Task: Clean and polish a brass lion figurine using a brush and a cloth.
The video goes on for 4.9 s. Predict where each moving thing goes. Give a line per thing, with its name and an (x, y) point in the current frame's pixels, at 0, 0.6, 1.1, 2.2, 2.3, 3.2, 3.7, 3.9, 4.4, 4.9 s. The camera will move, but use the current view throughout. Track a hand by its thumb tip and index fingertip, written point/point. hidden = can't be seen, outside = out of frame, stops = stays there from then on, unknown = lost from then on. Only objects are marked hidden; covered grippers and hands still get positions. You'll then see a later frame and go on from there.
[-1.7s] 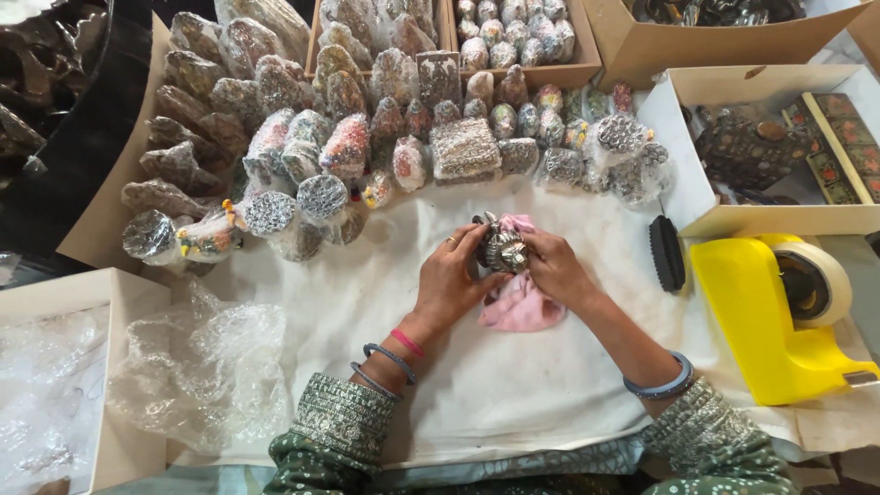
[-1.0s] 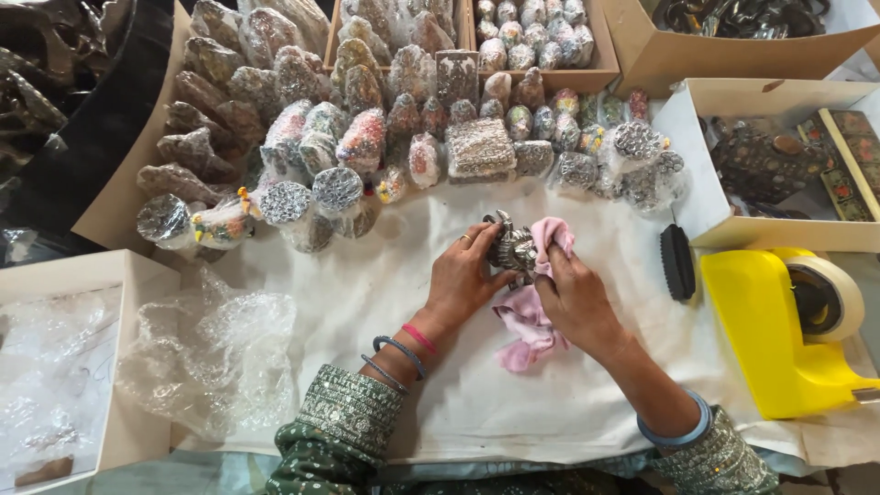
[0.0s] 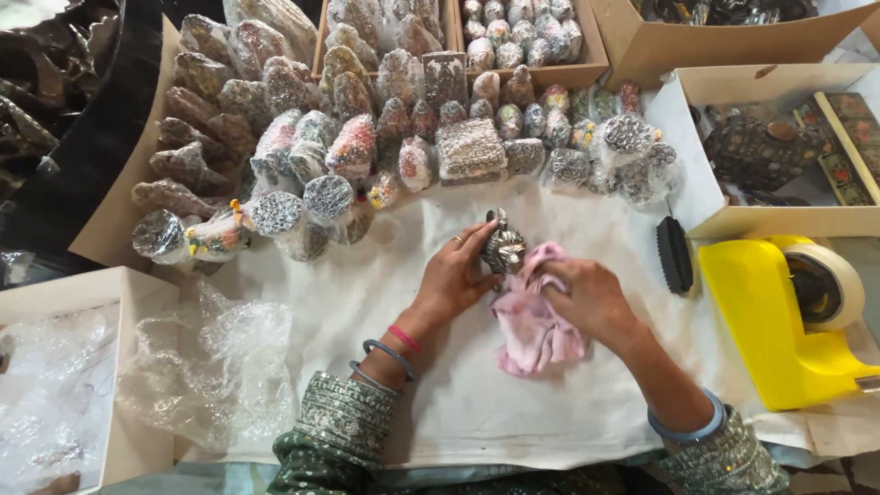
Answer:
brass lion figurine: (502, 249) (503, 247) (494, 245) (503, 251) (505, 249) (510, 247) (515, 247) stops
pink cloth: (536, 316) (525, 309) (528, 291) (541, 303) (543, 286) (515, 304) (515, 311) (525, 311) (533, 303) (522, 305)
left hand: (498, 280)/(491, 221) (500, 279)/(498, 218) (497, 283)/(499, 219) (489, 284)/(494, 214) (493, 285)/(494, 212) (501, 280)/(503, 213) (504, 280)/(503, 214) (505, 280)/(503, 213) (509, 275)/(507, 217) (513, 252)/(514, 211)
right hand: (542, 286)/(536, 271) (512, 303)/(524, 283) (521, 300)/(520, 270) (550, 278)/(551, 252) (558, 259)/(561, 235) (512, 274)/(530, 226) (510, 271)/(521, 253) (525, 265)/(532, 252) (535, 260)/(531, 246) (520, 267)/(525, 253)

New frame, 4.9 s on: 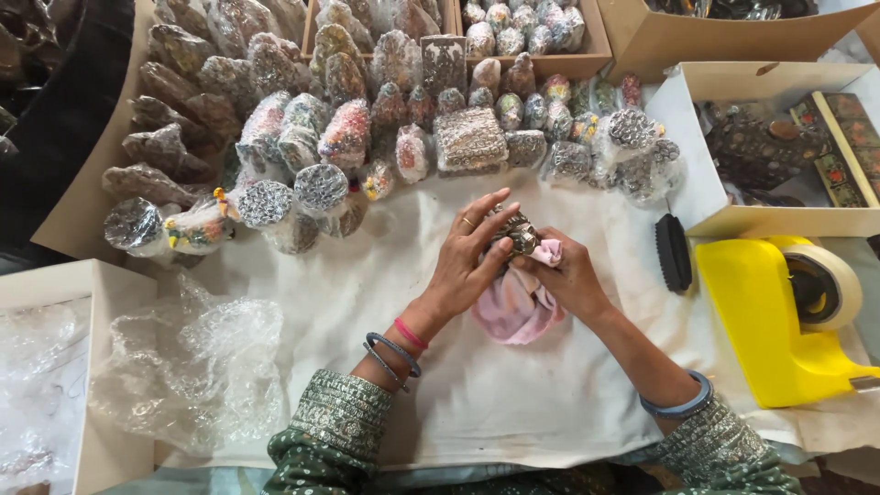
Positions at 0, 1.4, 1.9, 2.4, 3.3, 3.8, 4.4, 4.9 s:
brass lion figurine: (516, 234) (509, 235) (508, 235) (508, 236) (495, 227) (503, 217) stops
pink cloth: (518, 300) (518, 305) (517, 306) (517, 305) (524, 273) (508, 277) (531, 259) (512, 260)
right hand: (516, 261)/(521, 246) (517, 269)/(524, 243) (515, 268)/(524, 239) (512, 270)/(523, 247) (536, 259)/(542, 225) (525, 277)/(517, 252) (554, 250)/(545, 208) (530, 274)/(513, 236)

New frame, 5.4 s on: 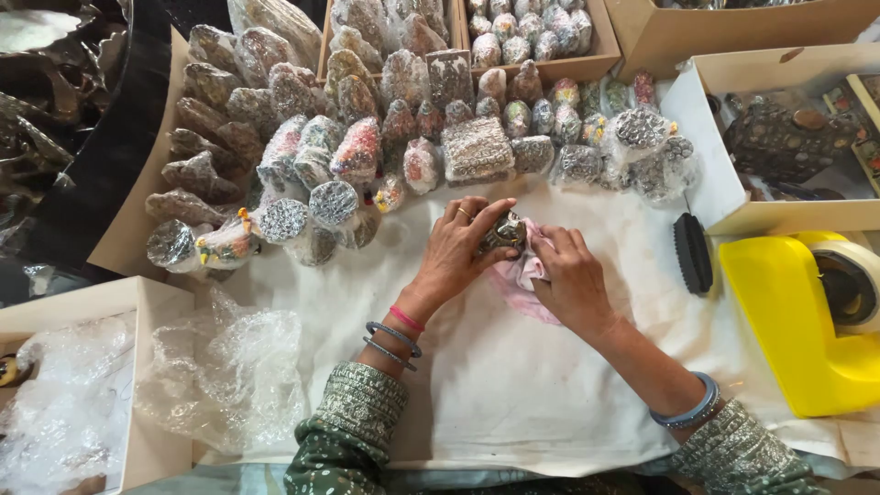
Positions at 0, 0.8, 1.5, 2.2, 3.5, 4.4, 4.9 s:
pink cloth: (521, 278) (514, 270) (527, 280) (524, 282) (534, 265) (525, 272) (537, 269)
left hand: (516, 257)/(509, 199) (506, 244)/(497, 191) (504, 248)/(498, 196) (509, 257)/(507, 194) (490, 250)/(497, 196) (486, 249)/(488, 192) (499, 241)/(483, 197)
right hand: (541, 270)/(534, 237) (513, 302)/(499, 274) (521, 262)/(525, 237) (526, 266)/(536, 263) (526, 268)/(536, 258) (527, 285)/(517, 255) (538, 266)/(531, 243)

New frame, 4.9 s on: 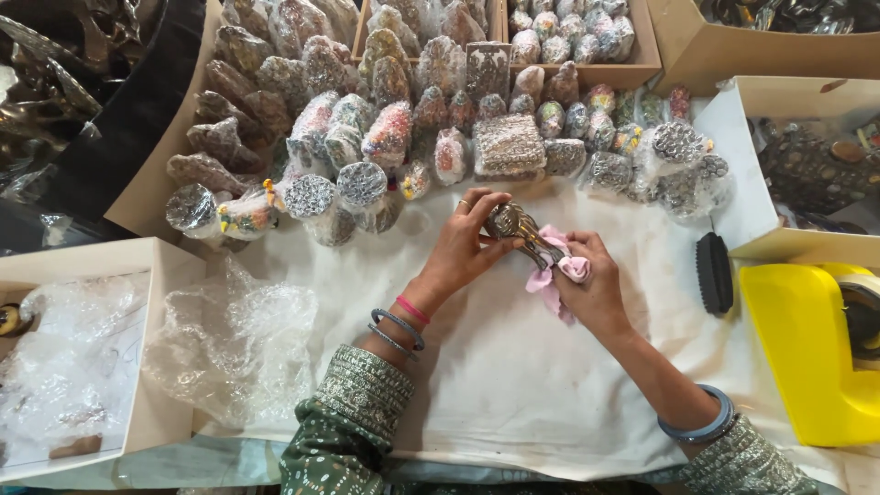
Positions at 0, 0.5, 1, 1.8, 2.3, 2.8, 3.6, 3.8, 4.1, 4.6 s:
pink cloth: (554, 272) (556, 269) (545, 270) (574, 262) (585, 267) (535, 270) (571, 267) (559, 271) (557, 278) (573, 279)
left hand: (520, 241)/(509, 195) (520, 228)/(497, 195) (516, 223)/(495, 195) (518, 228)/(508, 190) (516, 238)/(519, 194) (514, 238)/(515, 206) (524, 249)/(518, 196) (521, 244)/(516, 198) (520, 244)/(513, 198) (519, 236)/(513, 202)
right hand: (555, 270)/(551, 246) (564, 268)/(562, 231) (556, 297)/(540, 255) (573, 254)/(578, 228) (586, 244)/(590, 236) (549, 304)/(530, 287) (568, 273)/(573, 249) (575, 264)/(567, 231) (569, 272)/(566, 248) (584, 257)/(579, 235)

